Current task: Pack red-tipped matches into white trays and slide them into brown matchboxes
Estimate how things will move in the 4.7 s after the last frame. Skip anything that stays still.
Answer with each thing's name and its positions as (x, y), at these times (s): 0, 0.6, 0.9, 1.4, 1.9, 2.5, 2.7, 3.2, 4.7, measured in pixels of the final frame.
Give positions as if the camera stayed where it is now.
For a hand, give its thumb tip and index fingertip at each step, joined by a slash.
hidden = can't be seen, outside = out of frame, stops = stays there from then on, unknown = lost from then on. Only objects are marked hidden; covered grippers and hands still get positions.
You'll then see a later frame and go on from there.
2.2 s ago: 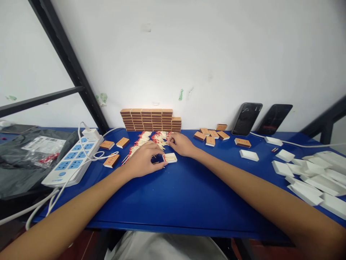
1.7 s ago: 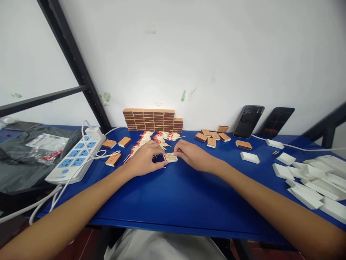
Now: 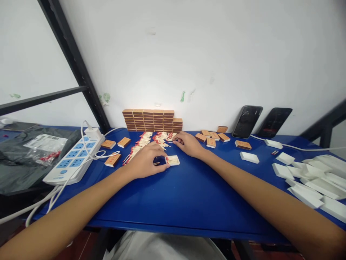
white match tray: (173, 160) (171, 158) (168, 154) (170, 157) (171, 158) (168, 156) (170, 157) (172, 159) (169, 156)
red-tipped match: hidden hidden (172, 146) (169, 147) (171, 144) (168, 153) hidden hidden hidden
left hand: (169, 165)/(170, 160) (168, 163)/(167, 157) (166, 158)/(164, 153) (168, 162)/(166, 156) (169, 163)/(167, 158) (167, 161)/(165, 156) (168, 162)/(166, 157) (169, 164)/(168, 159) (167, 161)/(165, 156)
right hand: (175, 142)/(173, 142) (175, 142)/(176, 144) (176, 143)/(178, 146) (174, 145)/(174, 146) (177, 143)/(177, 145) (173, 154)/(174, 157) (172, 155)/(173, 157) (176, 142)/(175, 141) (173, 157)/(174, 157)

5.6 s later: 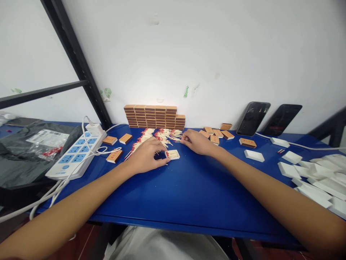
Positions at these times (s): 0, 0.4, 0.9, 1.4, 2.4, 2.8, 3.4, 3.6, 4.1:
red-tipped match: (178, 141) (179, 142) (171, 152) hidden hidden hidden hidden hidden hidden
red-tipped match: hidden hidden hidden hidden hidden hidden (178, 145) (178, 145) (173, 152)
right hand: (182, 141)/(183, 142) (183, 141)/(184, 143) (176, 151)/(177, 154) (181, 140)/(181, 140) (180, 141)/(181, 142) (183, 140)/(184, 142) (183, 143)/(182, 142) (183, 143)/(184, 146) (179, 148)/(181, 152)

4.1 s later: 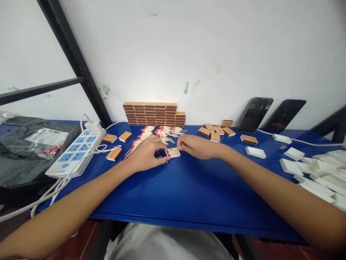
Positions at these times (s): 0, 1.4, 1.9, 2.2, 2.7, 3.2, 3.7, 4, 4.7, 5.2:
right hand: (179, 146)/(181, 150) (176, 152)/(178, 152) (176, 151)/(179, 152) (175, 151)/(179, 152) (175, 141)/(179, 148) (176, 156)/(179, 150) (175, 153)/(178, 150) (175, 156)/(178, 150) (175, 155)/(178, 150) (231, 119)/(234, 121)

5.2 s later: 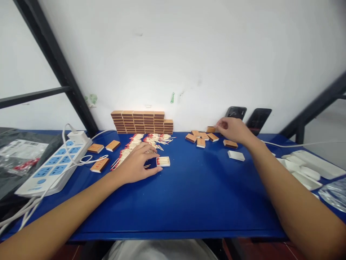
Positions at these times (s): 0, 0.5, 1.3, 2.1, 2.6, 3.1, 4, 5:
brown matchbox sleeve: (201, 143) (198, 144) (192, 147) (188, 157) (184, 157) (173, 155) (171, 126) (168, 119)
left hand: (161, 169)/(162, 159) (160, 165)/(159, 159) (159, 164)/(159, 158) (159, 163)/(159, 157) (159, 164)/(159, 157) (159, 165)/(160, 156) (157, 156)/(156, 147) (159, 161)/(160, 158)

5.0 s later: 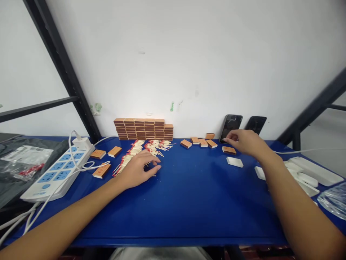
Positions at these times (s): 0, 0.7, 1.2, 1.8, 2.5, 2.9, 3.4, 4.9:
white match tray: (235, 162) (186, 158) (163, 172) (163, 171) (163, 172) (162, 172) (163, 172) (160, 168)
red-tipped match: hidden hidden hidden (167, 158) (164, 172) hidden hidden hidden
left hand: (159, 166)/(161, 164) (161, 169)/(162, 160) (162, 178)/(161, 170) (162, 177)/(161, 170) (162, 178)/(161, 170) (163, 179)/(161, 172) (163, 178)/(161, 171) (161, 173)/(159, 168)
right hand: (221, 138)/(226, 141) (187, 165)/(186, 157) (161, 155)/(165, 154) (172, 160)/(172, 163) (168, 162)/(167, 164) (166, 153)/(167, 155) (164, 150)/(165, 151) (168, 161)/(170, 165)

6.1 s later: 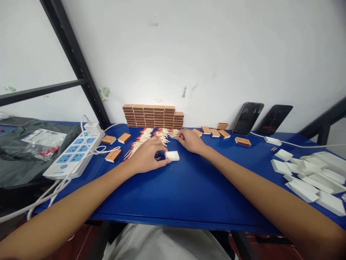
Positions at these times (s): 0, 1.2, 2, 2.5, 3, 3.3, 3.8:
right hand: (177, 138)/(178, 139) (184, 134)/(182, 133) (175, 137)/(175, 137) (179, 141)/(180, 144) (173, 137)/(174, 138) (170, 136)/(169, 135) (174, 135)/(175, 139)

